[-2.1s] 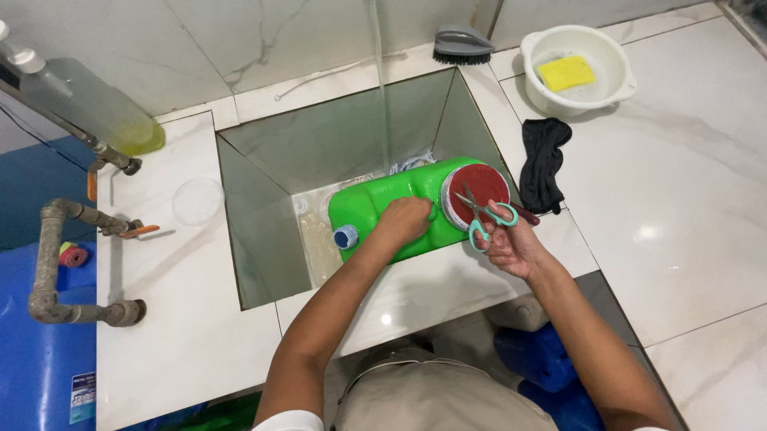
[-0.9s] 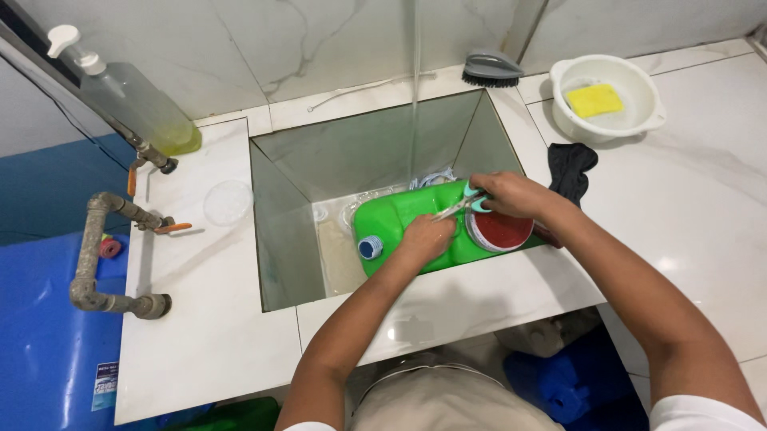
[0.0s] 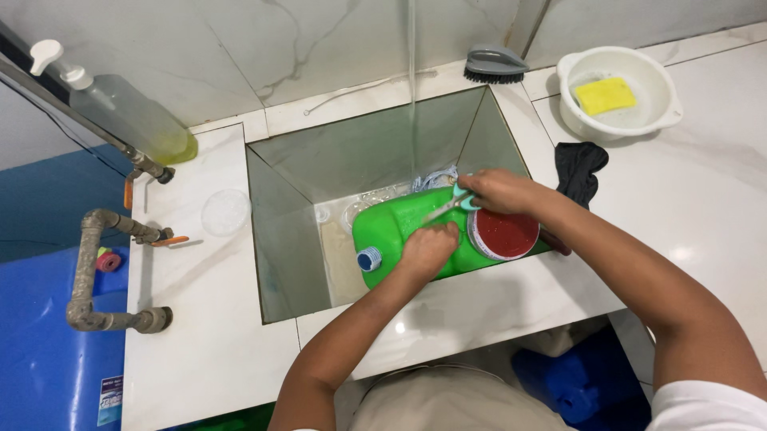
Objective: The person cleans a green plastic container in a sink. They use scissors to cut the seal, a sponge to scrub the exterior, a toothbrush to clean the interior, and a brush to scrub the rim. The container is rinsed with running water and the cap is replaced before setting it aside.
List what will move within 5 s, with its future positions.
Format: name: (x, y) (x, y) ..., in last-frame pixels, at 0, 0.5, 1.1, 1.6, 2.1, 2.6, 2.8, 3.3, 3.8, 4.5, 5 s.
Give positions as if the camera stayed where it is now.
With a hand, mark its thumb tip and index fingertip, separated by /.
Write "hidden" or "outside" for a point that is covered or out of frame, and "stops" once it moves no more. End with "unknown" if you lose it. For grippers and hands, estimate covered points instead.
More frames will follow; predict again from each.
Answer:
green plastic water container: (425, 236) (427, 236) (389, 225) (386, 206) (381, 202) (382, 201) (389, 200) (390, 196) (388, 195) (379, 197) (375, 215)
large red screw cap: (505, 231) (505, 232) (418, 164) (317, 156) (304, 156) (310, 154) (325, 146) (333, 137) (325, 143) (310, 153) (343, 153)
teal-handled scissors: (453, 202) (450, 201) (534, 126) (403, 77) (449, 168) (448, 175) (452, 175) (436, 180) (459, 175) (503, 156) (544, 156)
large plastic seal ring: (473, 239) (473, 239) (503, 170) hidden hidden hidden hidden hidden hidden hidden hidden
small plastic spout seal: (369, 260) (369, 262) (322, 262) (421, 209) (415, 169) (421, 190) (432, 197) (433, 206) (433, 195) hidden hidden
left hand: (445, 238)/(445, 237) (442, 240)/(444, 240) (395, 210)/(373, 205) (374, 157)/(376, 158) (355, 139)/(356, 144) (368, 153)/(370, 154) (380, 149)/(381, 153) (389, 150)/(390, 152) (382, 145)/(383, 149) (367, 153)/(365, 154) (348, 220)/(349, 215)
right hand: (474, 202)/(465, 188) (473, 204)/(461, 192) (548, 133)/(550, 126) (403, 94)/(409, 90) (450, 165)/(456, 194) (448, 172)/(447, 201) (441, 189)/(452, 178) (440, 194)/(441, 179) (445, 182)/(450, 175) (496, 164)/(521, 164) (559, 104)/(586, 95)

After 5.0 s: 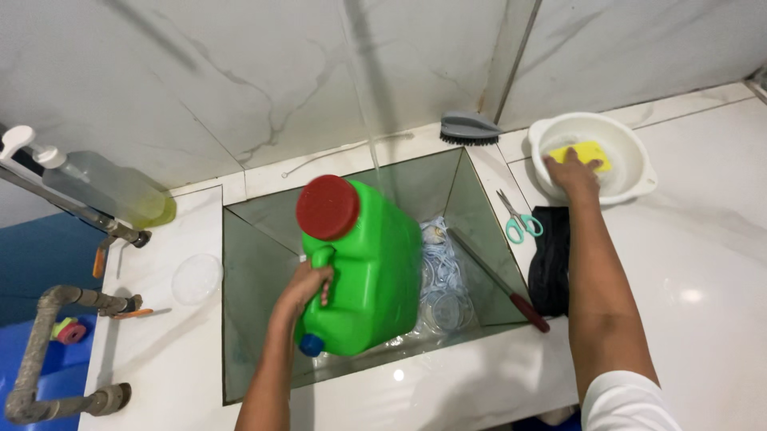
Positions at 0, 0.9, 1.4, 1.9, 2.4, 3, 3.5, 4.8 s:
green plastic water container: (360, 269) (405, 257) (403, 264) (369, 271) (356, 264) (354, 278) (359, 287) (358, 287)
large red screw cap: (327, 207) (444, 202) (452, 218) (353, 205) (301, 213) (299, 223) (318, 227) (290, 338)
yellow sponge: (581, 156) (455, 166) (405, 193) (392, 195) (340, 312) (336, 210) (325, 183) (346, 200)
left hand: (331, 275)/(333, 269) (422, 244)/(401, 238) (427, 249)/(404, 249) (350, 251)/(333, 259) (310, 248)/(299, 260) (304, 265)/(294, 279) (303, 272)/(300, 283) (346, 284)/(336, 259)
right hand: (544, 156)/(571, 146) (462, 186)/(466, 178) (409, 201)/(410, 196) (400, 216)/(402, 200) (360, 322)/(345, 306) (353, 230)/(351, 220) (340, 197)/(336, 182) (358, 202)/(359, 201)

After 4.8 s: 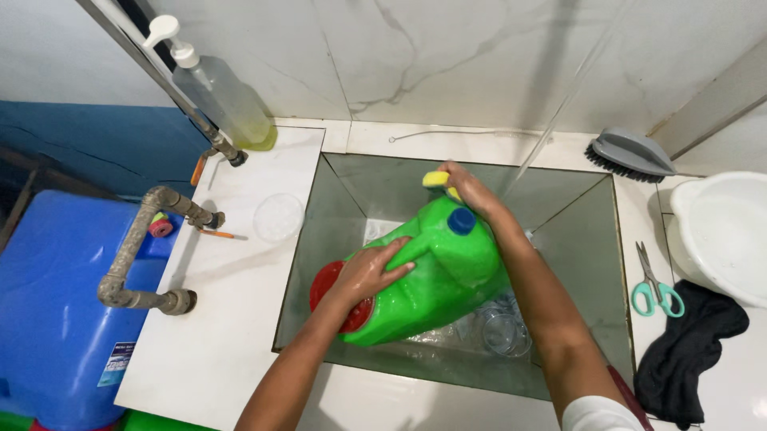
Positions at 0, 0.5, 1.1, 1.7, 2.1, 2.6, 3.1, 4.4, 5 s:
green plastic water container: (419, 273) (413, 265) (427, 260) (435, 252) (447, 251) (455, 259) (444, 249) (481, 245) (451, 252)
large red screw cap: (339, 297) (355, 305) (369, 296) (468, 258) (496, 262) (512, 213) (456, 166) (546, 192) (495, 179)
yellow sponge: (440, 182) (433, 206) (485, 209) (526, 211) (502, 261) (734, 257) stops
left hand: (409, 266)/(406, 236) (381, 222)/(370, 205) (410, 217)/(394, 199) (424, 224)/(408, 205) (470, 220)/(451, 202) (459, 241)/(440, 226) (439, 215)/(421, 214) (494, 187)/(488, 172) (451, 203)/(445, 191)
right hand: (445, 182)/(445, 181) (426, 220)/(441, 195) (403, 235)/(400, 214) (541, 211)/(526, 207) (508, 266)/(505, 247) (582, 139)/(576, 135) (510, 135)/(502, 146) (517, 141)/(509, 147) (517, 120)/(504, 127)

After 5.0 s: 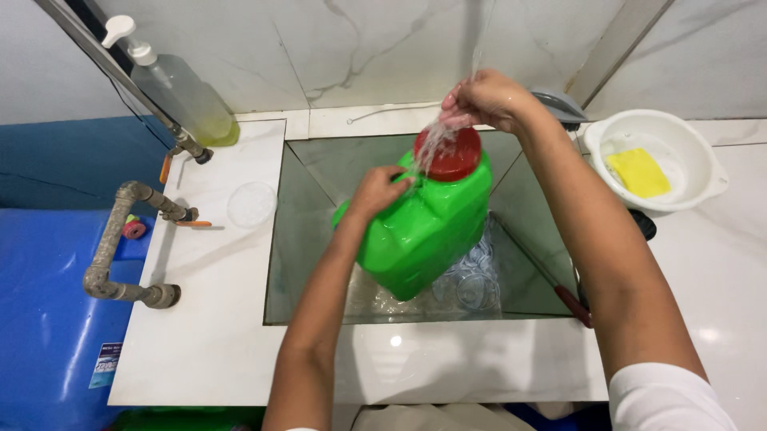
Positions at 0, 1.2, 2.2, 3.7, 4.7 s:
green plastic water container: (419, 225) (450, 222) (449, 233) (454, 267) (476, 272)
large red screw cap: (448, 152) (502, 196) (443, 128) (700, 283) (700, 283)
black cloth: (642, 226) (642, 226) (642, 226) (610, 239) (401, 159)
left hand: (413, 179)/(406, 170) (451, 198)/(446, 191) (447, 225)/(441, 215) (468, 291)/(461, 267) (439, 176)/(437, 182)
right hand: (459, 96)/(449, 104) (462, 179)/(473, 158) (471, 108)/(461, 115) (577, 260)/(609, 247) (395, 140)/(395, 140)

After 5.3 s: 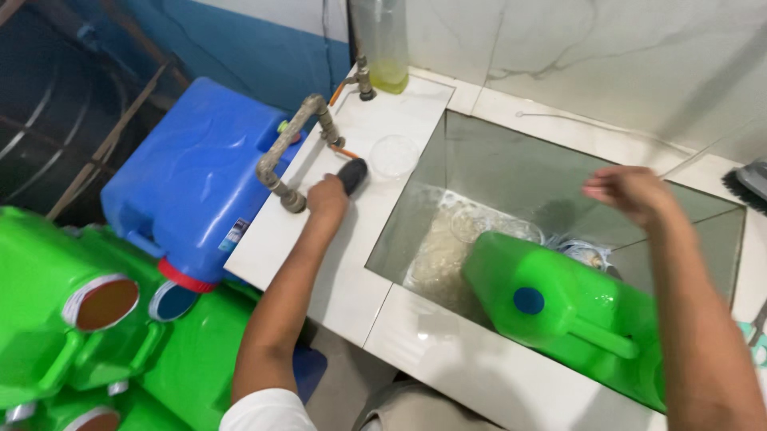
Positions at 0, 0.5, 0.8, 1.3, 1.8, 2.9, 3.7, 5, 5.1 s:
green plastic water container: (563, 309) (565, 308) (569, 260) (562, 244) (512, 229) (547, 251) (535, 224) (554, 242) (550, 238)
black cloth: (351, 177) (323, 197) stops
red and white toothbrush: hidden hidden hidden hidden hidden outside (658, 263) outside outside
left hand: (345, 191)/(332, 180) (582, 339)/(583, 312) (559, 238)/(571, 227) (574, 213)/(564, 192) (490, 202)/(481, 183) (540, 260)/(546, 240) (547, 199)/(541, 185) (582, 189)/(559, 189) (583, 187)/(551, 196)
right hand: (609, 167)/(593, 174) (635, 152)/(626, 158) (634, 153)/(620, 160) (645, 145)/(630, 151) (600, 128)/(587, 130) outside (577, 286)/(590, 240) (630, 151)/(613, 146) (584, 187)/(598, 162)

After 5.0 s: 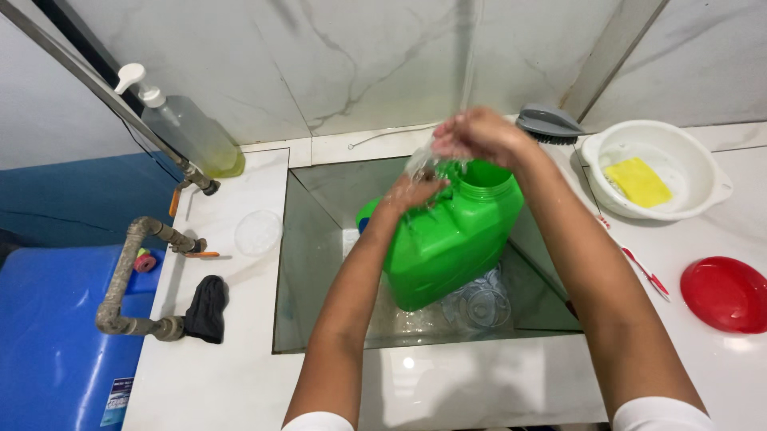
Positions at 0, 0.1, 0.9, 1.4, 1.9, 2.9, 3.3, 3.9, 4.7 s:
green plastic water container: (446, 233) (442, 232) (386, 164) (342, 132) (342, 130) (428, 152) (426, 240) (447, 238) (311, 254)
gray scrub brush: (550, 125) (550, 125) (550, 125) (550, 125) (550, 125) (550, 125) (550, 125) (550, 125) (507, 115)
left hand: (444, 181)/(430, 188) (444, 178)/(428, 196) (295, 245)/(316, 244) (201, 235)/(228, 217) (193, 231)/(226, 219) (427, 42)/outside (400, 199)/(384, 169) (445, 201)/(454, 175) (209, 297)/(196, 270)
right hand: (455, 137)/(444, 139) (443, 178)/(444, 154) (435, 49)/(446, 3) (447, 27)/(471, 21) (451, 29)/(470, 29) (451, 184)/(437, 172) (476, 196)/(495, 173) (440, 137)/(432, 145) (489, 115)/(503, 99)

